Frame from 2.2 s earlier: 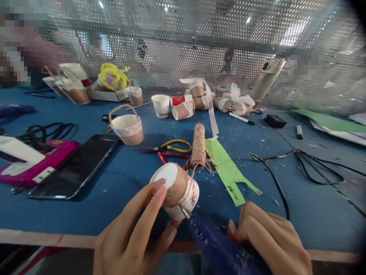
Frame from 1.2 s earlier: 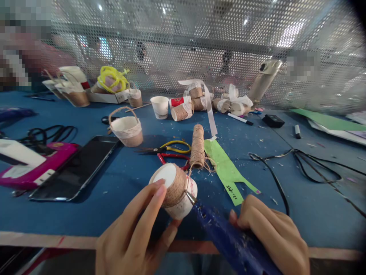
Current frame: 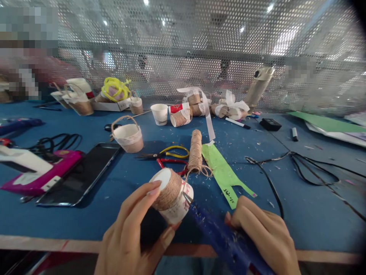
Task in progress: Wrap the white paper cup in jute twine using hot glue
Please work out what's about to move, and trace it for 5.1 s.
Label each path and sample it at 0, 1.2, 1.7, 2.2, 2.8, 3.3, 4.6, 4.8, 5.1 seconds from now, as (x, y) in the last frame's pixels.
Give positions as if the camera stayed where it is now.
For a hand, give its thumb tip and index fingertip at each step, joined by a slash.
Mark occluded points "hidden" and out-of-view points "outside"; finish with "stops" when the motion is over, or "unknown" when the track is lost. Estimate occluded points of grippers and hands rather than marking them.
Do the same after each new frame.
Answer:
blue hot glue gun: (224, 238) (223, 239) (225, 238) (231, 238) (233, 239) (229, 239) stops
right hand: (231, 210)/(235, 241) (226, 215)/(233, 240) (222, 221)/(233, 237) (234, 210)/(246, 238) (234, 210)/(247, 239) (226, 216)/(235, 238) (229, 222)/(235, 239) stops

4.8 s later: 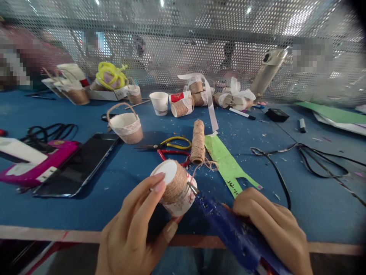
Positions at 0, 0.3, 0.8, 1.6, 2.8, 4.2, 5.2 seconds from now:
blue hot glue gun: (232, 231) (233, 231) (232, 230) (232, 230) (229, 232) (227, 235) (225, 234)
left hand: (167, 209)/(162, 179) (167, 210)/(162, 181) (167, 210)/(162, 181) (165, 209)/(159, 181) (163, 210)/(154, 185) (165, 210)/(154, 189) (164, 209)/(155, 190)
right hand: (235, 211)/(238, 229) (234, 212)/(240, 231) (232, 209)/(240, 227) (235, 209)/(239, 229) (230, 221)/(232, 231) (235, 233)/(234, 235) (238, 247)/(233, 235)

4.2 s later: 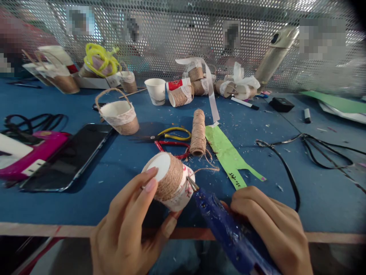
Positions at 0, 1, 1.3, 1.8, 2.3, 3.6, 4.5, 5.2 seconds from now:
left hand: (163, 203)/(149, 182) (162, 202)/(150, 184) (162, 202)/(148, 185) (161, 202)/(145, 185) (160, 205)/(145, 187) (158, 204)/(144, 186) (157, 204)/(144, 186) (159, 210)/(138, 193)
right hand: (238, 227)/(235, 228) (242, 243)/(234, 227) (239, 251)/(233, 226) (237, 232)/(234, 227) (234, 228)/(235, 229) (238, 232)/(233, 227) (235, 225)/(233, 227) (236, 213)/(233, 226)

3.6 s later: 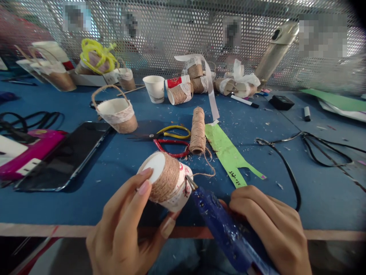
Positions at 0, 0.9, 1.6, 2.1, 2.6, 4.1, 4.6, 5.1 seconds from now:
white paper cup partly wrapped in jute twine: (166, 181) (165, 181) (165, 182) (164, 185) (163, 185) hidden (163, 186) (162, 188)
left hand: (157, 203)/(143, 185) (157, 203)/(143, 185) (158, 209)/(137, 193) (162, 210)/(136, 195) (159, 208)/(134, 192) unknown
right hand: (239, 231)/(233, 225) (235, 224)/(233, 226) (236, 211)/(233, 225) (234, 214)/(230, 223) (233, 212)/(231, 223) (231, 213)/(230, 221) (235, 206)/(230, 218) (232, 205)/(228, 217)

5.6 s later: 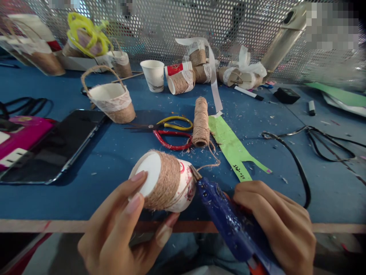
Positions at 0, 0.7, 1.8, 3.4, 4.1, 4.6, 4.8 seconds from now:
left hand: (158, 207)/(134, 199) (157, 203)/(136, 196) (148, 210)/(136, 202) (150, 210)/(139, 202) (154, 207)/(135, 206) (162, 208)/(145, 198) (152, 205)/(135, 205)
right hand: (237, 203)/(233, 211) (236, 215)/(234, 211) (241, 195)/(238, 213) (240, 199)/(230, 210) (243, 238)/(232, 211) (245, 242)/(233, 216) (239, 238)/(233, 216)

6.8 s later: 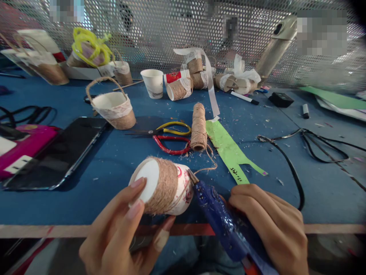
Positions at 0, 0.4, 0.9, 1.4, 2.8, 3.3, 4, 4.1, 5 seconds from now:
white paper cup partly wrapped in jute twine: (161, 186) (161, 186) (162, 186) (161, 186) (160, 190) (159, 194) hidden hidden hidden
left hand: (152, 208)/(139, 202) (149, 209)/(135, 205) (152, 208)/(133, 204) (152, 210)/(138, 207) (146, 215)/(141, 210) (168, 227)/(141, 217) unknown
right hand: (231, 249)/(232, 218) (235, 238)/(231, 217) (233, 226)/(230, 215) (238, 224)/(232, 215) (235, 203)/(229, 210) (237, 200)/(228, 214) (235, 203)/(228, 215) (235, 202)/(228, 214) (235, 205)/(228, 211)

